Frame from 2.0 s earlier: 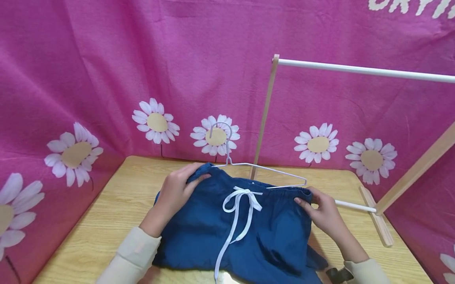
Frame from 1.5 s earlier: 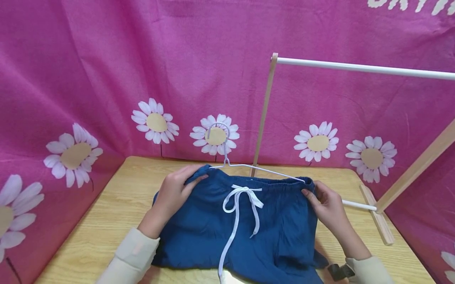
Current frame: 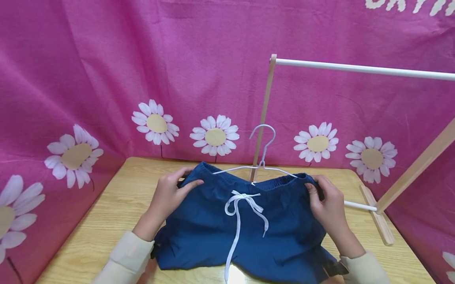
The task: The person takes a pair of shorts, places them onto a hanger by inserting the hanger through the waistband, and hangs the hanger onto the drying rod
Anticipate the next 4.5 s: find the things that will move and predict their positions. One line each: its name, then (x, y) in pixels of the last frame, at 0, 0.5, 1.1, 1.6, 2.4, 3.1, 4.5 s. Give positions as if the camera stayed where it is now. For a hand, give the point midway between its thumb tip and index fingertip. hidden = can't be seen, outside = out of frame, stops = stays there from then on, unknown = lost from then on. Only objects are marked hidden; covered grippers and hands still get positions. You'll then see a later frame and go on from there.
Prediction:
blue shorts with white drawstring: (244, 227) (248, 224) (250, 220) (255, 223) (253, 224) (249, 228) (246, 225)
pale wire clothes hanger: (262, 166) (268, 161) (270, 160) (280, 161) (273, 163) (266, 165) (263, 164)
right hand: (307, 180) (313, 178) (314, 179) (321, 179) (318, 181) (310, 181) (308, 181)

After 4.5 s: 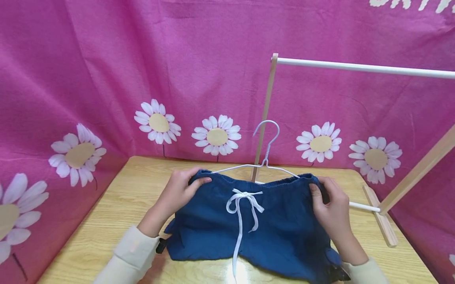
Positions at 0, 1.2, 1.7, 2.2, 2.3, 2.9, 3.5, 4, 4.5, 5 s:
blue shorts with white drawstring: (247, 225) (249, 220) (250, 222) (247, 222) (247, 222) (242, 222) (244, 216) (261, 214) (280, 189) (297, 181)
pale wire clothes hanger: (264, 164) (266, 160) (263, 160) (259, 162) (259, 162) (257, 158) (257, 155) (267, 151) (307, 119) (330, 108)
left hand: (214, 176) (206, 171) (206, 170) (203, 171) (203, 171) (198, 166) (200, 166) (209, 177) (210, 186) (212, 193)
right hand: (310, 181) (311, 181) (315, 185) (309, 186) (310, 186) (300, 185) (303, 176) (319, 169) (353, 152) (381, 144)

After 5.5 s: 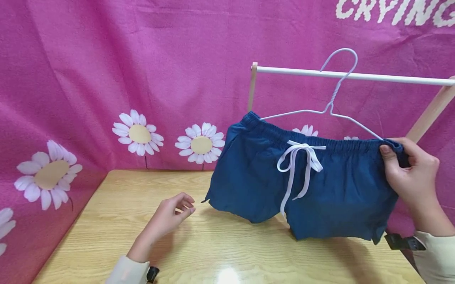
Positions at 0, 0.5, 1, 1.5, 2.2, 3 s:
blue shorts with white drawstring: (299, 181) (311, 176) (325, 166) (329, 163) (325, 168) (326, 175)
pale wire clothes hanger: (330, 109) (340, 101) (362, 91) (369, 87) (355, 97) (350, 109)
left hand: (199, 204) (198, 206) (196, 206) (195, 207) (193, 208) (191, 209)
right hand: (378, 144) (391, 138) (412, 134) (417, 132) (401, 136) (395, 145)

